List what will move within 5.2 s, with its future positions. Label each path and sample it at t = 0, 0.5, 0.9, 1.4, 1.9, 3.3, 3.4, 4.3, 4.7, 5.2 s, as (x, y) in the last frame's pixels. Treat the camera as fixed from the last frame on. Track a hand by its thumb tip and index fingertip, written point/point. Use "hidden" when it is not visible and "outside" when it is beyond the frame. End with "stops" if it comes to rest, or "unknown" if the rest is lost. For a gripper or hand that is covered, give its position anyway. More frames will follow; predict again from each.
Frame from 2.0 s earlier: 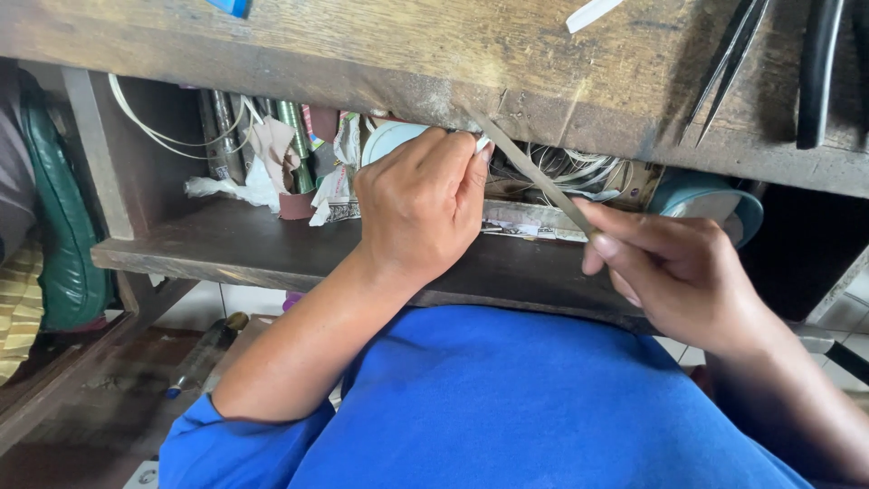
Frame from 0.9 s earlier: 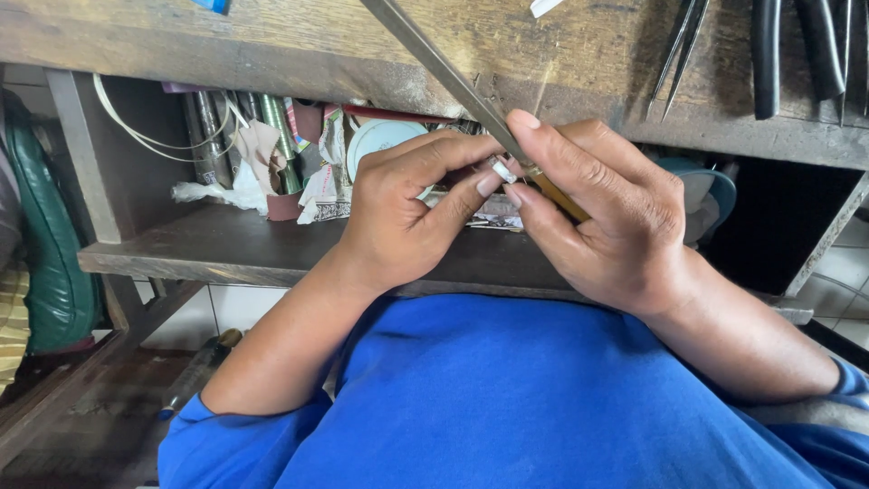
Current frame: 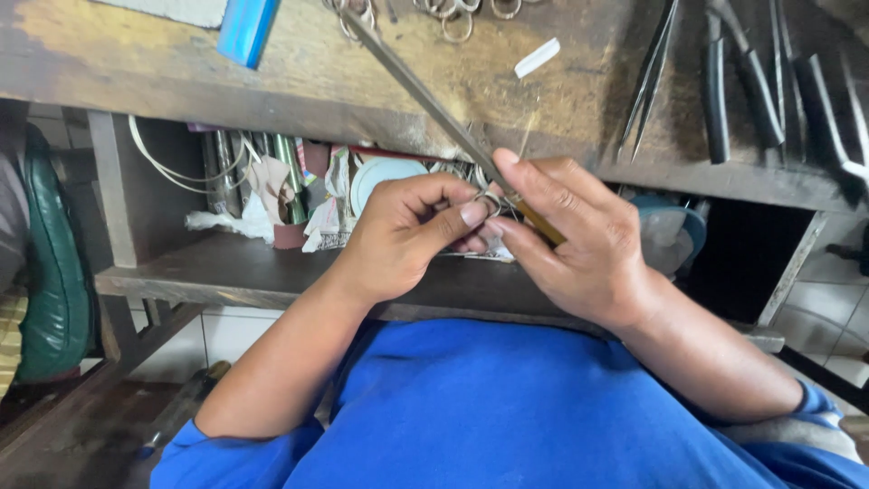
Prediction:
flat metal file with amber handle: (459, 133) (453, 159) (442, 158) (453, 157) (512, 191) (488, 209) (511, 225) (440, 196) (429, 197) (428, 195)
silver ring: (487, 205) (477, 213) (473, 205) (467, 201) (442, 179) (442, 185) (444, 183) (473, 229) (467, 238) (476, 237)
left hand: (482, 207)/(485, 223) (474, 213)/(479, 219) (474, 209)/(479, 221) (471, 204)/(474, 216) (445, 185)/(453, 194) (438, 182)/(446, 192) (442, 178)/(449, 190) (455, 210)/(472, 251) (457, 217)/(460, 243) (465, 229)/(472, 244)
right hand: (493, 217)/(507, 158) (486, 224)/(489, 173) (479, 219)/(471, 171) (491, 224)/(483, 176) (547, 249)/(535, 206) (533, 248)/(507, 223) (542, 258)/(520, 233) (494, 237)/(475, 201) (468, 248)/(459, 202) (471, 238)/(460, 200)

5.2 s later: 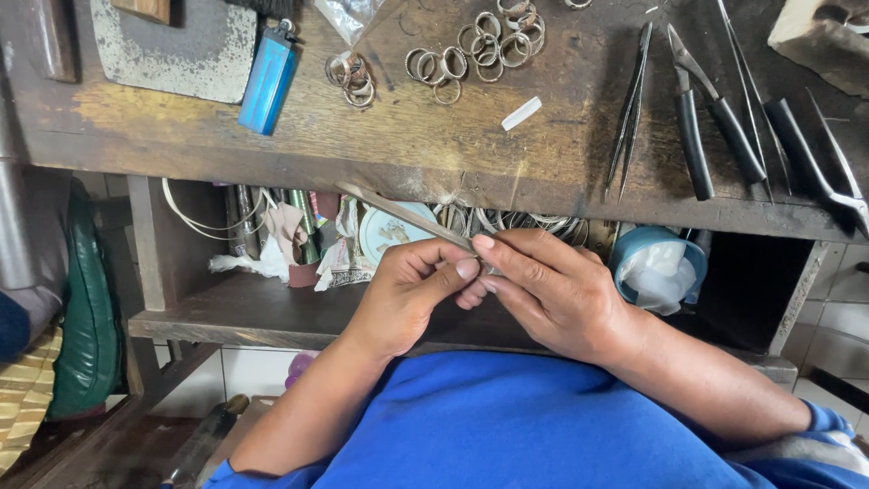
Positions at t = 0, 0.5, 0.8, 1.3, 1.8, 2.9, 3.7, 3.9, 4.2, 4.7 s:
flat metal file with amber handle: (443, 234) (439, 231) (434, 233) (436, 222) (460, 195) (475, 215) (502, 240) (471, 213) (499, 239) (461, 188)
silver ring: (486, 269) (483, 269) (480, 279) (482, 263) (450, 226) (443, 213) (447, 215) (446, 213) (451, 216) (462, 245)
left hand: (477, 262)/(483, 275) (476, 265)/(483, 269) (476, 260)/(481, 267) (478, 251)/(481, 264) (442, 227)/(451, 232) (435, 215)/(444, 217) (437, 213)/(443, 218) (438, 213)/(447, 218) (439, 215)/(448, 220) (457, 241)/(481, 246)
right hand: (482, 270)/(471, 238) (482, 266)/(468, 238) (482, 271)/(467, 241) (485, 262)/(468, 235) (512, 254)/(501, 218) (529, 247)/(507, 221) (543, 270)/(529, 239) (516, 250)/(502, 220) (541, 268)/(524, 239) (479, 255)/(494, 203)

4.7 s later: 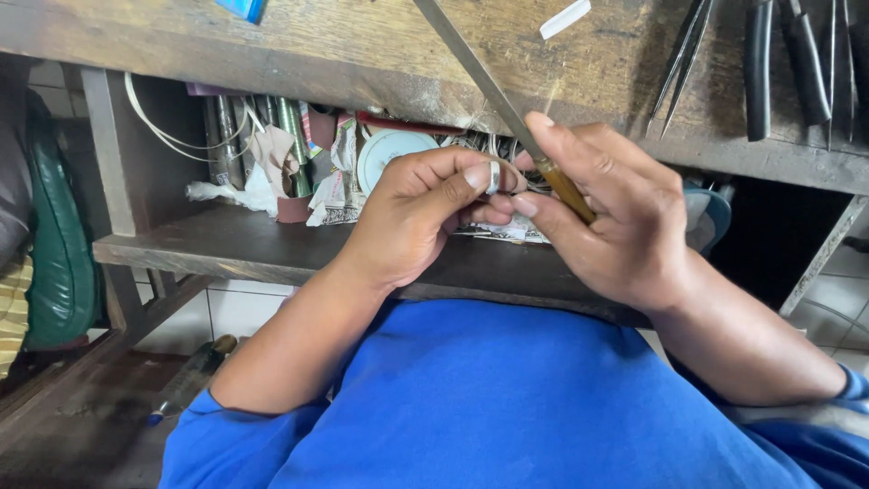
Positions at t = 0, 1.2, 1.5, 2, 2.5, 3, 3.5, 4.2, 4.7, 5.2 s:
flat metal file with amber handle: (502, 107) (495, 121) (496, 119) (501, 120) (496, 121) (540, 124) (541, 132) (535, 133) (522, 112) (516, 140)
silver ring: (493, 178) (501, 183) (501, 183) (504, 184) (508, 186) (519, 181) (522, 181) (519, 191) (414, 124) outside
left hand: (489, 172)/(513, 181) (486, 173)/(508, 158) (486, 172)/(508, 158) (495, 180)/(507, 186) (497, 178)/(517, 174) (490, 186)/(508, 170) (509, 206)/(510, 160) (518, 209)/(520, 191) (431, 139)/(418, 135) outside
right hand: (511, 192)/(544, 124) (507, 191)/(533, 133) (508, 191)/(535, 134) (507, 196)/(542, 135) (504, 197)/(536, 138) (534, 191)/(562, 111) (548, 185)/(554, 103) (545, 192)/(550, 117) (545, 193)/(551, 123) (544, 204)/(543, 142)

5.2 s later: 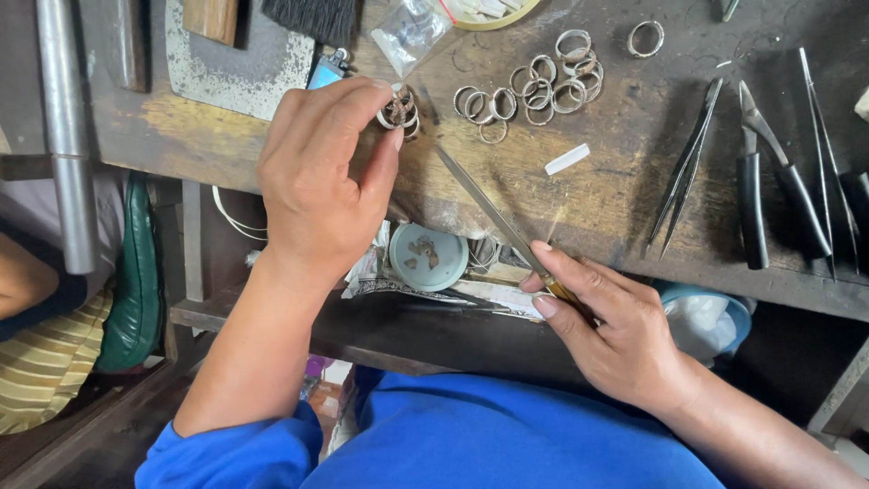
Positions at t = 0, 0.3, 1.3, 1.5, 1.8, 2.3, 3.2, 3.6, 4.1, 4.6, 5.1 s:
flat metal file with amber handle: (517, 242) (511, 234) (521, 250) (533, 247) (564, 232) (538, 241) (545, 247) (545, 246) (545, 231) (514, 260) (500, 263)
silver ring: (504, 103) (504, 103) (453, 124) (447, 130) (483, 230) (528, 313) (527, 311) (533, 316) (536, 311) (516, 320) (516, 315)
left hand: (388, 118)/(384, 94) (394, 117)/(392, 95) (446, 138)/(441, 148) (446, 146)/(436, 155) (465, 248)/(475, 230) (514, 321)/(518, 316) (517, 314)/(513, 323) (524, 348)/(508, 328) (505, 320)/(493, 341) (501, 354)/(502, 281) (505, 320)/(513, 307)
right hand: (543, 301)/(541, 247) (541, 300)/(540, 245) (544, 320)/(557, 269) (548, 316)/(560, 261) (567, 303)/(590, 240) (534, 311)/(555, 250) (541, 313)/(566, 259) (541, 321)/(562, 263) (544, 318)/(568, 258) (519, 326)/(540, 270) (515, 322)/(524, 272)

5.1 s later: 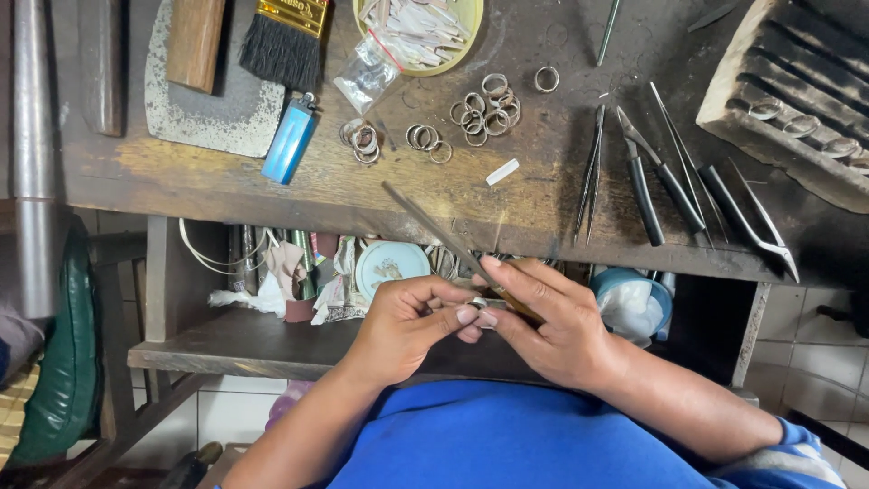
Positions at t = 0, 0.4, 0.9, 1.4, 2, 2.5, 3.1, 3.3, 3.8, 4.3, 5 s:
flat metal file with amber handle: (462, 253) (451, 271) (446, 279) (506, 243) (524, 309) (474, 276) (475, 268) (516, 311) (511, 305) (501, 298) (475, 278)
silver ring: (481, 304) (471, 302) (469, 306) (441, 262) stops
left hand: (472, 311)/(477, 300) (474, 308)/(478, 292) (468, 308)/(477, 305) (438, 267)/(434, 279) (441, 263)/(430, 287) (426, 262)/(428, 292) (420, 258)/(423, 292) (430, 255)/(427, 289) (436, 255)/(427, 295) stops
right hand: (481, 307)/(483, 256) (483, 301)/(474, 275) (480, 301)/(467, 281) (530, 291)/(530, 254) (553, 336)/(532, 302) (514, 311)/(500, 278) (519, 302)/(503, 269) (543, 339)/(524, 304) (540, 335)/(525, 303) (533, 334)/(519, 300) (522, 308)/(497, 284)

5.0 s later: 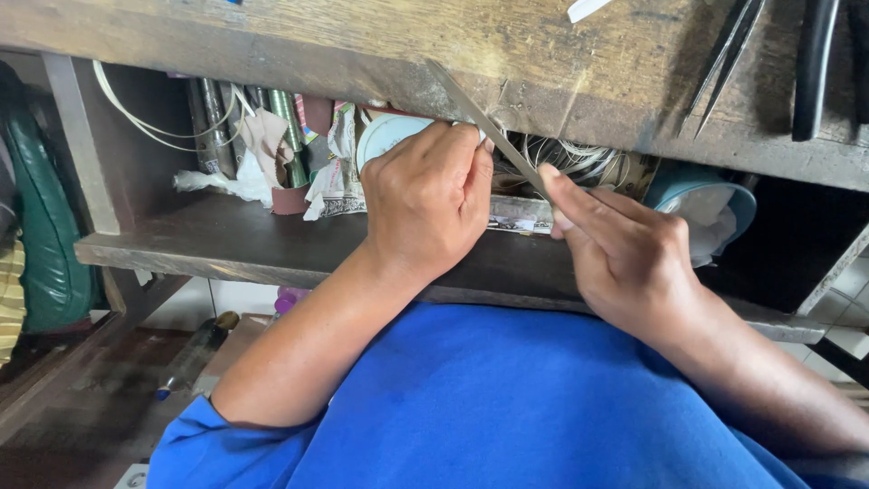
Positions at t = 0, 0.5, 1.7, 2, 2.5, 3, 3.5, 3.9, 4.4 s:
flat metal file with amber handle: (521, 164) (539, 184) (527, 159) (572, 201) (563, 200) (555, 181) (552, 176) (515, 146) (514, 124)
left hand: (475, 137)/(460, 178) (475, 141)/(460, 182) (432, 138)/(454, 174) (479, 123)/(463, 171) (478, 135)/(463, 171) (484, 129)/(459, 176) (488, 129)/(458, 178) (462, 137)/(462, 175) (489, 137)/(470, 161)
right hand: (578, 209)/(553, 175) (577, 229)/(566, 190) (579, 200)/(556, 153) (610, 245)/(595, 199) (597, 244)/(584, 197) (591, 229)/(577, 186) (589, 230)/(577, 185) (566, 201)/(557, 157) (560, 181)/(549, 129)

